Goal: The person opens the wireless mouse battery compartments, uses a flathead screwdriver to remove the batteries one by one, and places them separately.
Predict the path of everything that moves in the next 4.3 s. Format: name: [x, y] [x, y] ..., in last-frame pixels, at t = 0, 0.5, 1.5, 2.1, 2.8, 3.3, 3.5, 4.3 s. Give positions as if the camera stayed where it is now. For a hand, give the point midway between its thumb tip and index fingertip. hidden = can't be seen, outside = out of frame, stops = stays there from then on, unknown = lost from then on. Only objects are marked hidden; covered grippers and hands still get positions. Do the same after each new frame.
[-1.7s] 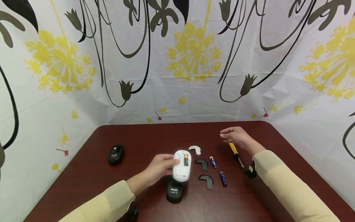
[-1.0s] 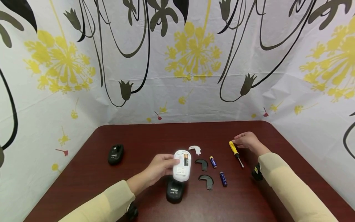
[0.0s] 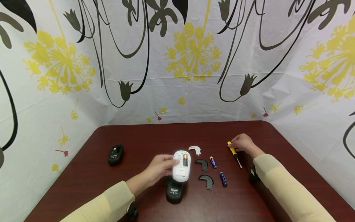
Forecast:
yellow-handled flathead screwdriver: [235, 155] [235, 154] [222, 143] [211, 142] [199, 137] [193, 141] [192, 142] [186, 149]
right hand: [233, 145] [234, 145] [224, 131] [215, 127] [207, 124] [201, 129] [200, 131] [188, 143]

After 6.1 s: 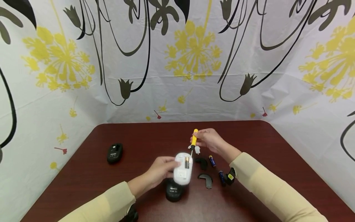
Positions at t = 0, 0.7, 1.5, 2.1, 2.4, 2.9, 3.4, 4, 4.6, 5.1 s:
white wireless mouse: [183, 169] [180, 162] [180, 163] [179, 164] [180, 164] [180, 167] [181, 170] stops
yellow-handled flathead screwdriver: [194, 145] [194, 147] [190, 135] [186, 142] [182, 147] [188, 141] [190, 140] [191, 143] [191, 145] [190, 146]
black and copper battery: [187, 163] [183, 156] [184, 157] [183, 158] [184, 159] [184, 161] [185, 164] stops
right hand: [195, 136] [196, 135] [196, 122] [189, 133] [183, 144] [191, 128] [195, 127] [196, 132] [196, 135] [195, 138]

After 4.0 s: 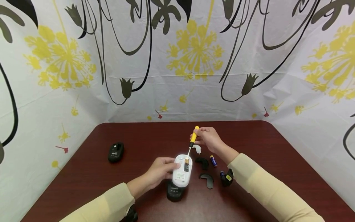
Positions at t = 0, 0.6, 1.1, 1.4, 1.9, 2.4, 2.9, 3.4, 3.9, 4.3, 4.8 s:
yellow-handled flathead screwdriver: [192, 142] [192, 144] [191, 146] [189, 147] [194, 135] [190, 139] [184, 146] [184, 148] [190, 142] [192, 142] [193, 144]
black and copper battery: [186, 165] [187, 166] [187, 166] [184, 160] [185, 160] [184, 160] [183, 158] [184, 161] [185, 166] stops
right hand: [197, 131] [197, 135] [196, 138] [193, 138] [201, 123] [197, 126] [186, 143] [186, 141] [195, 128] [197, 130] [198, 133]

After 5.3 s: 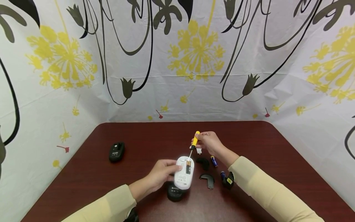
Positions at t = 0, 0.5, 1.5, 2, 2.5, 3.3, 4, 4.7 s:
yellow-handled flathead screwdriver: [194, 146] [194, 147] [192, 149] [195, 144] [199, 134] [223, 130] [232, 139] [237, 147]
black and copper battery: [189, 168] [189, 168] [189, 169] [190, 166] [188, 164] [186, 160] stops
right hand: [198, 136] [199, 138] [197, 141] [199, 135] [206, 122] [227, 117] [233, 129] [240, 139]

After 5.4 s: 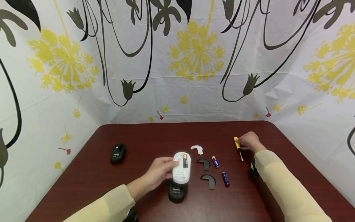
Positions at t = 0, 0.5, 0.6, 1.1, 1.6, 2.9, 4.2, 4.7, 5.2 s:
white wireless mouse: [181, 168] [182, 168] [182, 168] [182, 168] [183, 168] [186, 171] stops
black and copper battery: [185, 161] [185, 161] [185, 161] [186, 161] [187, 161] [191, 165] [192, 153] [204, 142] [214, 140]
left hand: [183, 163] [183, 163] [183, 163] [184, 162] [184, 162] [188, 166] [189, 168] unknown
right hand: [241, 142] [242, 141] [242, 141] [238, 136] [225, 136] [194, 159] [196, 148] [205, 137] [218, 136]

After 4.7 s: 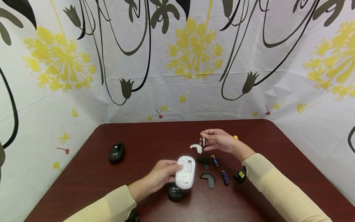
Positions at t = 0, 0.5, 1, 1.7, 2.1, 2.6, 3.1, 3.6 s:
white wireless mouse: [185, 172] [184, 172] [180, 168] [173, 160] [164, 154] [155, 152] [153, 152] hidden
black and copper battery: [204, 141] [213, 139] [216, 141] [216, 144] [215, 144] [215, 144] [216, 144] hidden
right hand: [205, 136] [218, 135] [219, 138] [219, 142] stops

